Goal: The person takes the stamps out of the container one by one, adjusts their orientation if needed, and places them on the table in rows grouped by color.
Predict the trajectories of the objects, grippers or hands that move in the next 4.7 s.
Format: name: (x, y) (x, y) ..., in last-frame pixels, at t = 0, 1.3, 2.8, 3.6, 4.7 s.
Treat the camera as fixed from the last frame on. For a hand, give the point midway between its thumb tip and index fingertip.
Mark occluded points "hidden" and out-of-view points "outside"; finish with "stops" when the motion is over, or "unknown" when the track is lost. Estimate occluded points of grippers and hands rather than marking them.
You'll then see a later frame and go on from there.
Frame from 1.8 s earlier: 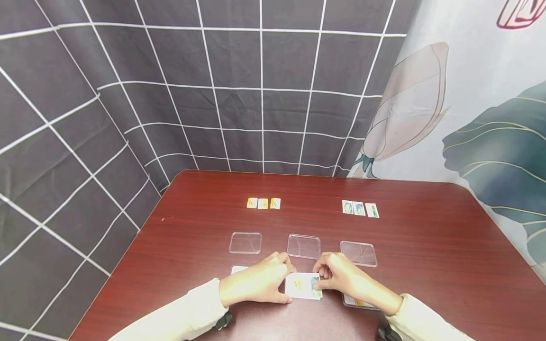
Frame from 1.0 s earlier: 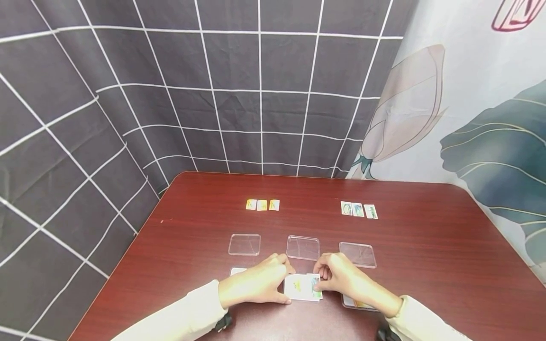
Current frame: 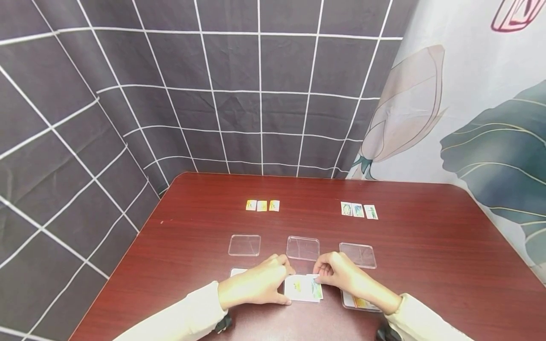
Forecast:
blue-green landscape stamp: (317, 287) (317, 284) (333, 271) (344, 263) (360, 251)
right hand: (319, 279) (321, 275) (340, 264) (353, 256) (368, 245)

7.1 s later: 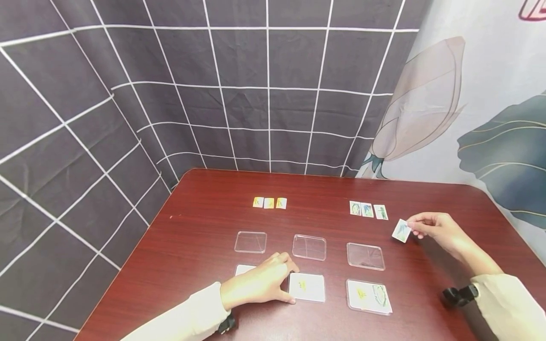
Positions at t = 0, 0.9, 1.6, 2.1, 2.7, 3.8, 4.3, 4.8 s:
blue-green landscape stamp: (402, 231) (406, 225) (405, 218) (402, 215) (401, 215) stops
right hand: (414, 227) (417, 221) (415, 212) (412, 208) (409, 208) (407, 207) stops

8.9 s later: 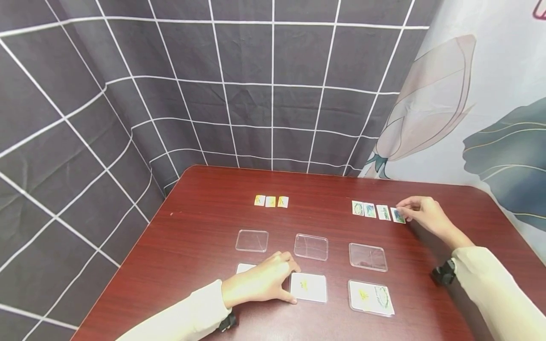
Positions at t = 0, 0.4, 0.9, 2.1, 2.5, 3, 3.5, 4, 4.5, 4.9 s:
right hand: (403, 209) (401, 210) (397, 213) (384, 222) (380, 224) (375, 229) (367, 234) (361, 238) (351, 245) (343, 251)

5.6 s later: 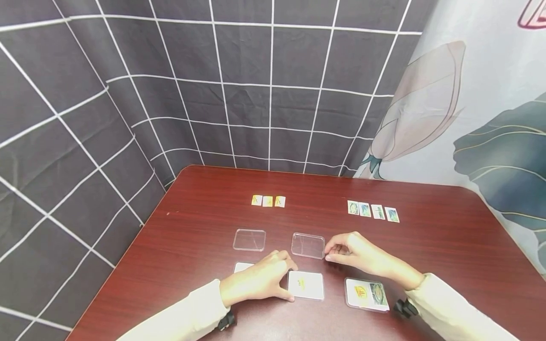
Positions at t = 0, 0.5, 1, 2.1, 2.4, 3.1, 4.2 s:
right hand: (329, 260) (323, 264) (319, 268) (311, 278) (309, 281) stops

